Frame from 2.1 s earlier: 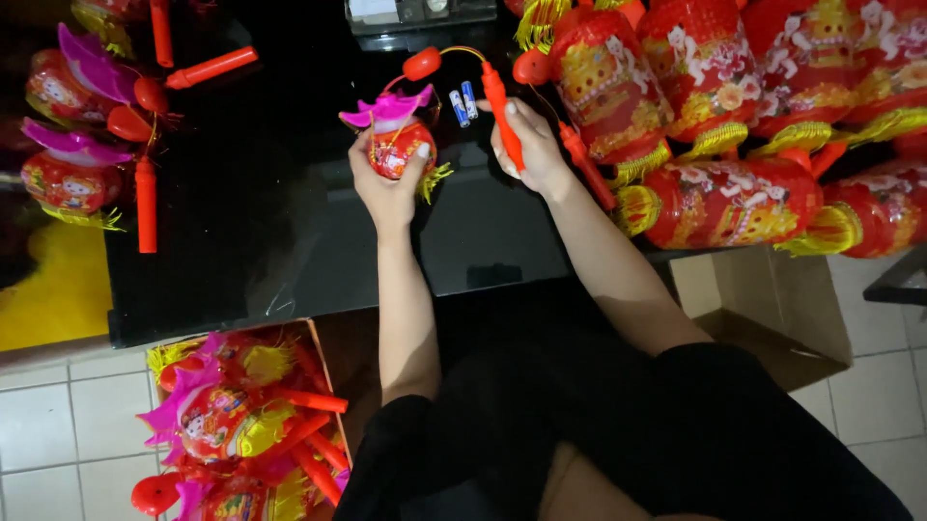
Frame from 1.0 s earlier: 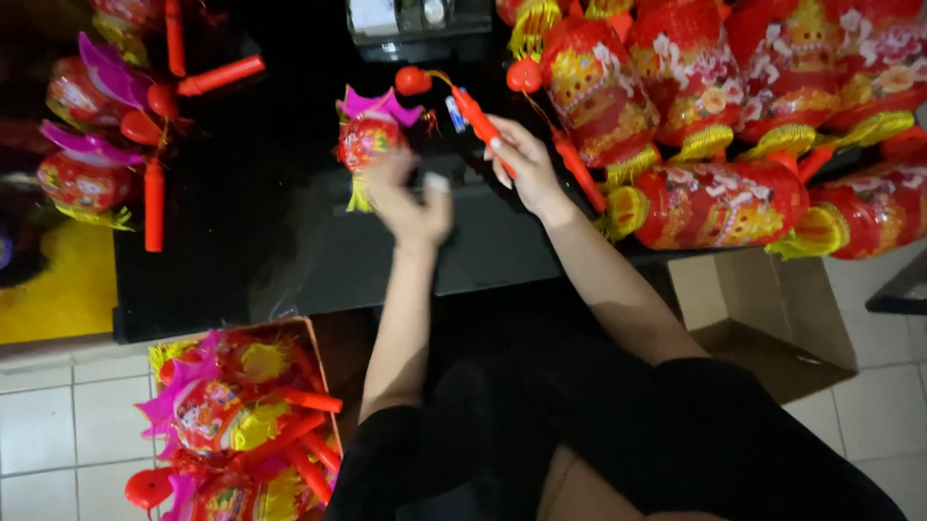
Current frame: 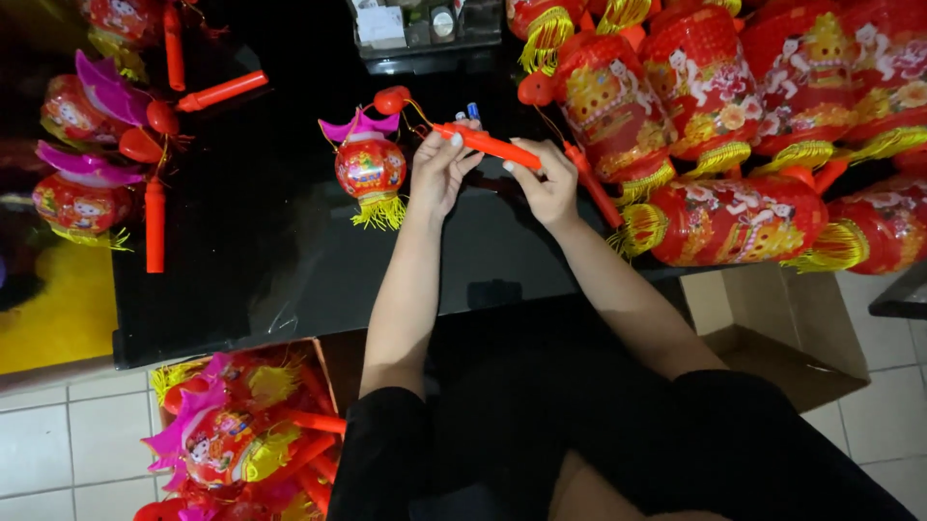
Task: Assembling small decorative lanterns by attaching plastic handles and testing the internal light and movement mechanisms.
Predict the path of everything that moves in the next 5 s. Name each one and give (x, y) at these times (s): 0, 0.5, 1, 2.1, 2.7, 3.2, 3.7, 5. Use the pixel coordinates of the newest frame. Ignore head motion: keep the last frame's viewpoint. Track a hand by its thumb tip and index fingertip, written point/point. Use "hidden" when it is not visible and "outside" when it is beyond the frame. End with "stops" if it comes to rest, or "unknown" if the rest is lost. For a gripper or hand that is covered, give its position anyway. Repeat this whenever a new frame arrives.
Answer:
small round red lantern with pink top and yellow tassel: (371, 166) (371, 166) (371, 166) (371, 166) (371, 166) (358, 168) (354, 160) (312, 171)
red plastic handle tube: (500, 149) (486, 147) (496, 147) (496, 152) (496, 150) (510, 137) (433, 147) (438, 156)
blue and white battery: (474, 113) (474, 113) (474, 113) (474, 113) (474, 113) (474, 113) (474, 113) (464, 144)
left hand: (461, 138)/(465, 122) (451, 140)/(452, 123) (454, 141)/(455, 123) (462, 143)/(463, 124) (458, 135)/(460, 125) (440, 127)/(444, 124) (421, 128)/(421, 134) (433, 132)/(431, 140)
right hand: (509, 163)/(512, 145) (518, 152)/(513, 162) (517, 156)/(518, 141) (517, 153)/(504, 148) (512, 154)/(511, 131) (515, 150)/(527, 136) (454, 167)/(457, 146) (456, 146)/(457, 130)

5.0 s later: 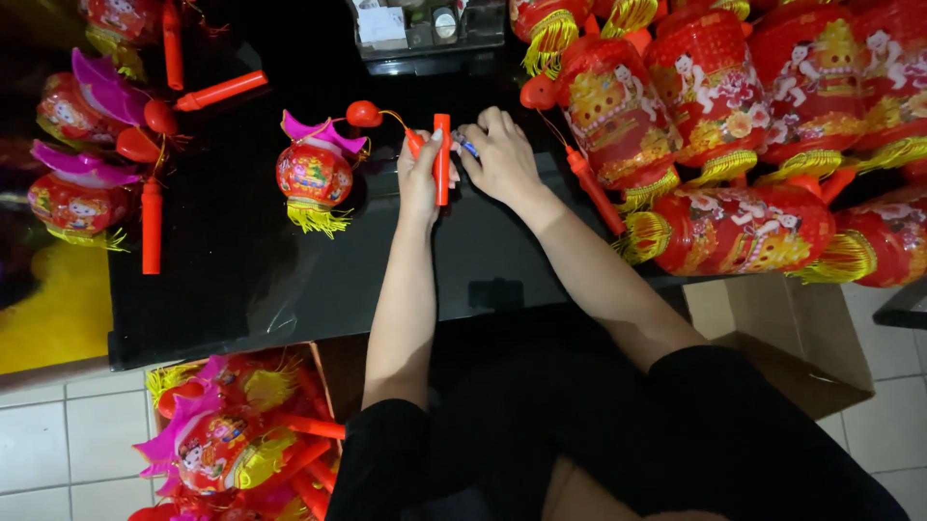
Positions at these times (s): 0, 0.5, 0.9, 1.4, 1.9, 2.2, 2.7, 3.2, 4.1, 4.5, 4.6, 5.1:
small round red lantern with pink top and yellow tassel: (314, 174) (314, 175) (314, 174) (322, 168) (324, 167) (324, 168) (325, 166) (327, 168) (322, 169) (338, 170) (338, 170) (345, 168)
red plastic handle tube: (442, 159) (443, 160) (444, 161) (463, 164) (466, 166) (463, 172) (462, 175) (458, 171) (467, 150) (469, 148) (470, 149) (462, 151)
blue and white battery: (468, 146) (470, 148) (475, 135) (489, 125) (495, 115) (493, 119) (487, 123) hidden hidden hidden hidden hidden
blue and white battery: hidden hidden hidden (489, 155) (491, 151) (488, 152) (487, 150) (485, 149) (492, 126) (485, 126) (483, 127) hidden
left hand: (437, 135)/(435, 143) (439, 135)/(437, 145) (442, 134)/(437, 147) (467, 145)/(455, 151) (473, 148)/(459, 153) (475, 149)/(459, 154) (477, 151)/(460, 157) (469, 143)/(457, 151) (473, 145)/(456, 153) (478, 147)/(459, 155) (478, 147)/(459, 156) (487, 160)/(472, 166)
right hand: (460, 149)/(462, 133) (458, 150)/(464, 141) (469, 134)/(458, 110) (494, 112)/(501, 103) (510, 103)/(513, 98) (505, 105)/(509, 100) (497, 111)/(504, 105) (483, 119)/(478, 121) (494, 108)/(489, 101) (485, 115)/(485, 122) (486, 115)/(483, 124) (472, 134)/(477, 136)

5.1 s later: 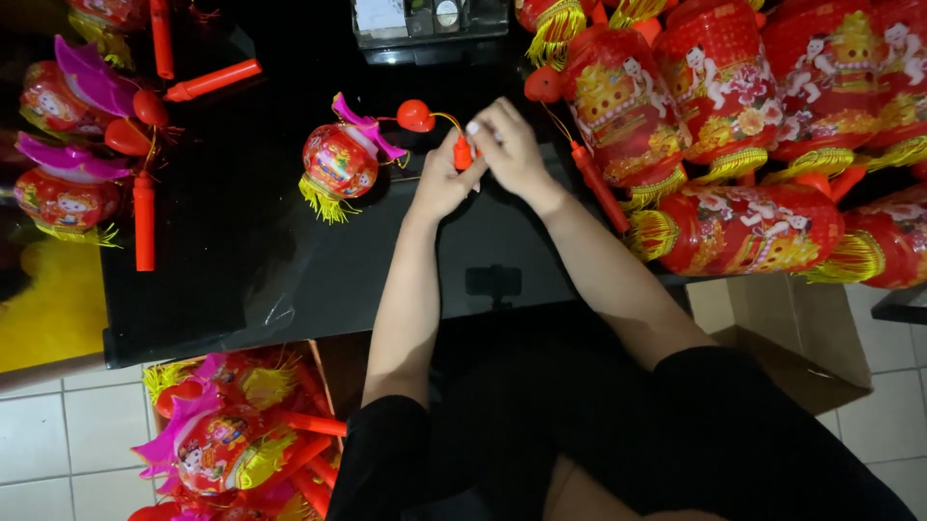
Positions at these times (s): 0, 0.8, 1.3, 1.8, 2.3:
small round red lantern with pink top and yellow tassel: (340, 161) (333, 166) (322, 168) stops
left hand: (487, 154)/(472, 159) (444, 121)/(432, 132) (405, 110)/(424, 109) (438, 114)/(436, 109) (442, 118)/(439, 98)
right hand: (472, 126)/(477, 129) (444, 158)/(460, 96) (448, 149)/(444, 125) (461, 139)/(457, 124) (469, 132)/(465, 133)

